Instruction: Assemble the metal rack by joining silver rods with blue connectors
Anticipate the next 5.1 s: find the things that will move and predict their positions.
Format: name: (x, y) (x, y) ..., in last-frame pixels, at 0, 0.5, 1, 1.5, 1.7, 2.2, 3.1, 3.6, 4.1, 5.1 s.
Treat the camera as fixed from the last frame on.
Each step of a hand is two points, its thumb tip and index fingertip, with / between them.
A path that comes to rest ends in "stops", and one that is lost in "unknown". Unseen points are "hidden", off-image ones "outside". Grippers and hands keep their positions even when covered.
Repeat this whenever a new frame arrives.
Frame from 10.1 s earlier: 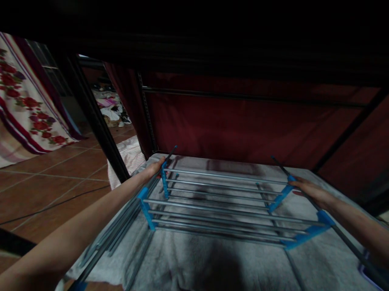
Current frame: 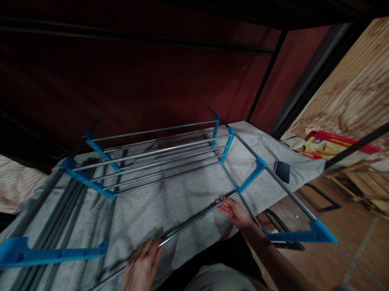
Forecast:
silver rod: (173, 234) (171, 231) (171, 227) (187, 218) (187, 217) (187, 217) (191, 215) (192, 215) (192, 213) (190, 215)
left hand: (159, 249)/(162, 243) (162, 238)/(162, 234) (162, 232)/(163, 229) (165, 232)/(169, 228) (165, 234)/(170, 227) (160, 238)/(161, 228) (99, 251)/(99, 249) (99, 253)/(100, 250) stops
right hand: (223, 198)/(222, 199) (224, 197)/(223, 198) (225, 197)/(223, 199) (222, 203)/(221, 206) (214, 214)/(213, 215) (198, 217)/(189, 216) (198, 218)/(190, 217) (199, 217)/(191, 217) (200, 216)/(192, 215) (158, 236)/(150, 231)

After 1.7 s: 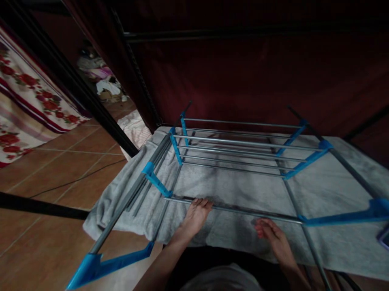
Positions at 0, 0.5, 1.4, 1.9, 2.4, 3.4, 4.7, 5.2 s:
metal rack frame with blue connectors: (236, 162) (236, 162) (231, 163) (231, 163) (231, 163) (232, 164) (224, 162) (222, 162)
left hand: (209, 209)/(213, 207) (206, 210)/(209, 204) (169, 192)/(169, 191) stops
right hand: (261, 223)/(257, 223) (240, 215)/(232, 209) (240, 215)/(232, 210) (241, 216)/(233, 211) (242, 215)/(234, 209) (205, 208)/(199, 200) (172, 200)/(171, 200) (170, 199)/(170, 199)

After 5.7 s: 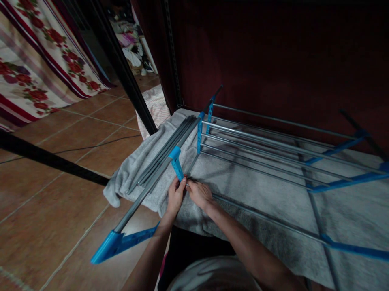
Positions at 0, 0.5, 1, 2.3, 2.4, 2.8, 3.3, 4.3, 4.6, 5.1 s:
left hand: (185, 179)/(187, 177) (185, 179)/(186, 177) (175, 178)/(185, 176) (177, 177)/(186, 177) stops
right hand: (187, 186)/(185, 185) (186, 185)/(185, 184) (186, 186)/(184, 183) (186, 188)/(184, 185) (186, 187)/(184, 185) (185, 187)/(183, 185) (185, 187)/(184, 185) (232, 205)/(231, 201) (238, 208)/(236, 206) (239, 207)/(235, 205)

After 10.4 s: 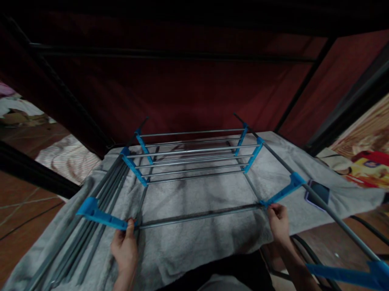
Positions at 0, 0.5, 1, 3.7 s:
metal rack frame with blue connectors: (196, 170) (199, 167) (198, 159) (198, 164)
silver rod: (202, 214) (205, 212) (204, 199) (205, 200)
right hand: (268, 207)/(271, 206) (271, 190)/(273, 189) (266, 178)/(269, 177) (219, 225)/(211, 227)

